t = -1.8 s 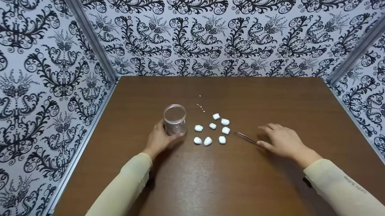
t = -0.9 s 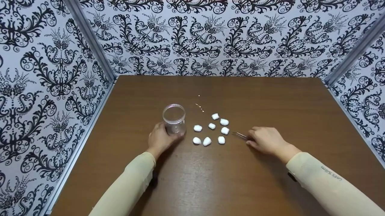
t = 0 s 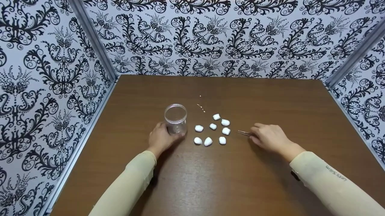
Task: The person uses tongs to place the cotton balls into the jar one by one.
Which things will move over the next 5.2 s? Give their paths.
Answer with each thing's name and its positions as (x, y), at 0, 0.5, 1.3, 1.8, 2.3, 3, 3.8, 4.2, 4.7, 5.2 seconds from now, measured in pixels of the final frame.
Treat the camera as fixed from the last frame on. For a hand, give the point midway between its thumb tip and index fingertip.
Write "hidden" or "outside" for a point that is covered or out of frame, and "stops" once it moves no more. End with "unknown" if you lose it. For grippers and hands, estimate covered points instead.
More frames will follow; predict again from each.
metal tongs: (246, 133) (243, 130) (237, 130) (237, 130) (237, 130) (234, 125) (206, 107) (193, 109) (202, 109) (233, 119)
white cotton ball: (226, 131) (226, 131) (226, 131) (226, 131) (226, 131) (222, 126) (194, 108) (181, 111) (183, 128) (183, 128)
right hand: (254, 138) (249, 134) (243, 134) (243, 133) (242, 133) (240, 128) (213, 110) (199, 111) (208, 112) (240, 122)

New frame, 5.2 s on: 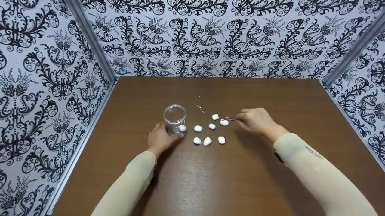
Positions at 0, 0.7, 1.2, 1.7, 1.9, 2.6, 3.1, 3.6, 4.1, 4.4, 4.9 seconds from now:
metal tongs: (232, 119) (239, 121) (235, 121) (235, 120) (235, 121) (235, 122) (235, 122) (234, 121) (236, 120) (235, 119) (230, 115)

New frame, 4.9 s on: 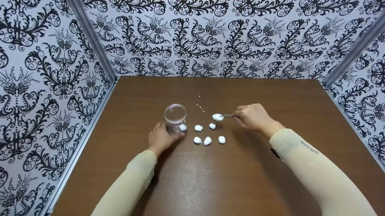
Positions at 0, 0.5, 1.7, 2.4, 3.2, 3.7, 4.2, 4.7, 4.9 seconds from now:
metal tongs: (230, 115) (216, 110) (189, 112) (211, 115) (235, 136) (233, 138) stops
white cotton ball: (219, 118) (206, 111) (177, 114) (175, 131) stops
right hand: (236, 119) (223, 112) (196, 114) (217, 118) (241, 139) (240, 141) stops

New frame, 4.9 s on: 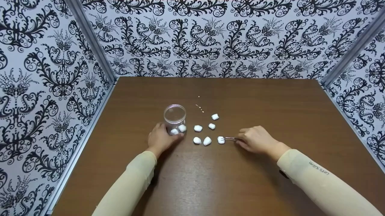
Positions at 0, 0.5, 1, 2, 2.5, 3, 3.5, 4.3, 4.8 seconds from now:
metal tongs: (232, 139) (231, 139) (233, 136) (229, 129) (214, 117) (198, 106) (189, 111) (216, 113) (228, 122)
white cotton ball: (221, 140) (221, 140) (222, 137) (218, 130) (204, 118) (187, 107) (178, 112) (176, 126) (176, 126)
right hand: (240, 143) (239, 143) (239, 140) (235, 131) (221, 119) (205, 110) (196, 113) (222, 116) (235, 125)

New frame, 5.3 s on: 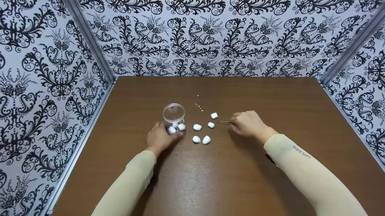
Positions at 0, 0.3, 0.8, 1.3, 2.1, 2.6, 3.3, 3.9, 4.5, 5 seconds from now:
metal tongs: (227, 123) (225, 123) (222, 124) (220, 124) (221, 123) (224, 121) (222, 118) (199, 105) (186, 111) (193, 110)
white cotton ball: (211, 125) (211, 125) (211, 125) (211, 125) (211, 124) (215, 121) (212, 118) (189, 105) (176, 113) (178, 129)
right hand: (234, 126) (233, 126) (229, 127) (228, 128) (229, 127) (232, 124) (229, 121) (207, 108) (194, 114) (201, 113)

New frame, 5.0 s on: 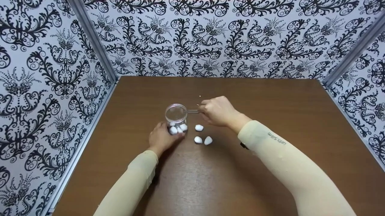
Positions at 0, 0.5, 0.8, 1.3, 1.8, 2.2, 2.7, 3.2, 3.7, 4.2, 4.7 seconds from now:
metal tongs: (195, 111) (228, 113) (236, 116) (231, 116) (225, 115) (225, 116) (224, 117) (227, 115) (224, 115) (214, 111) (195, 106)
white cotton ball: (216, 116) (216, 116) (216, 116) (216, 116) (216, 116) (216, 116) (216, 116) (219, 115) (215, 115) (204, 111) (186, 107)
right hand: (204, 114) (235, 116) (243, 119) (238, 119) (233, 118) (231, 120) (231, 120) (234, 119) (231, 119) (220, 114) (203, 110)

